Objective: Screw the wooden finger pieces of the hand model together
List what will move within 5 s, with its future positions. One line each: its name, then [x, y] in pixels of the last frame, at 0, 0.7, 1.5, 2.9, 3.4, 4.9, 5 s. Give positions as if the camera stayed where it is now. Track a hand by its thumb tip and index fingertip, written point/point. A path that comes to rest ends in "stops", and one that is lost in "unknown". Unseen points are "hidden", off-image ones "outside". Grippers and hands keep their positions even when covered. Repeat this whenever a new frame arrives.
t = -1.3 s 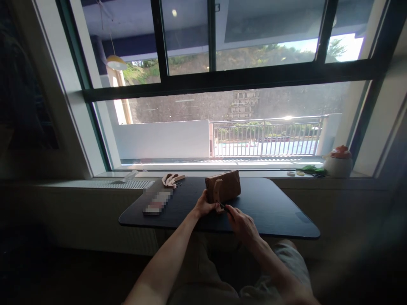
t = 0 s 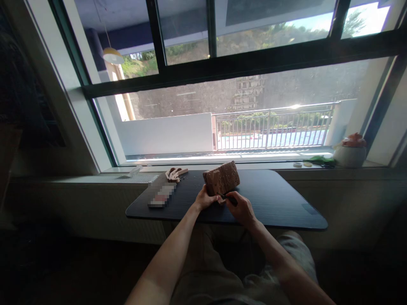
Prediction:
wooden hand model block with attached finger piece: [221, 180] [221, 180] [221, 181] [221, 179] [221, 181] [213, 182] [215, 183]
black-handled screwdriver: [230, 200] [228, 200] [227, 200] [227, 200] [230, 197] [237, 193] [238, 194]
left hand: [219, 198]/[213, 187] [219, 199]/[212, 186] [219, 200]/[213, 186] [220, 199]/[213, 187] [208, 169]/[209, 170] [219, 189]/[222, 187] [221, 190]/[223, 186]
right hand: [228, 200]/[228, 197] [226, 200]/[226, 201] [224, 199]/[222, 197] [224, 200]/[223, 199] [230, 199]/[225, 197] [239, 195]/[234, 192] [240, 192]/[235, 189]

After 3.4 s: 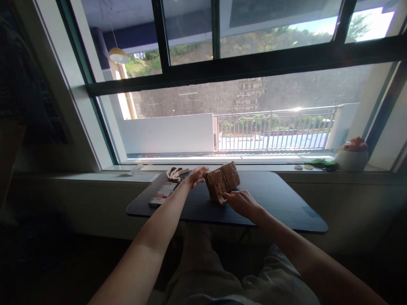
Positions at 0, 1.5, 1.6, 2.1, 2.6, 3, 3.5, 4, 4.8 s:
wooden hand model block with attached finger piece: [223, 180] [215, 182] [216, 183] [212, 195] [214, 197] [215, 204] [218, 202] stops
black-handled screwdriver: [231, 197] [238, 193] [239, 194] [234, 198] [236, 204] [253, 205] [250, 201] [247, 200] [245, 198]
left hand: [210, 169]/[211, 170] [220, 189]/[223, 187] [222, 190]/[224, 186] [192, 194]/[192, 186] [216, 192]/[222, 179] [222, 192]/[225, 182] [232, 197]/[231, 187] [236, 199]/[229, 188] [237, 198]/[228, 188]
right hand: [231, 198]/[226, 197] [240, 195]/[235, 192] [241, 192]/[236, 190] [238, 202]/[233, 199] [240, 209]/[236, 205] [253, 207]/[247, 200] [250, 200]/[244, 195] [247, 200]/[243, 198] [247, 199]/[247, 199]

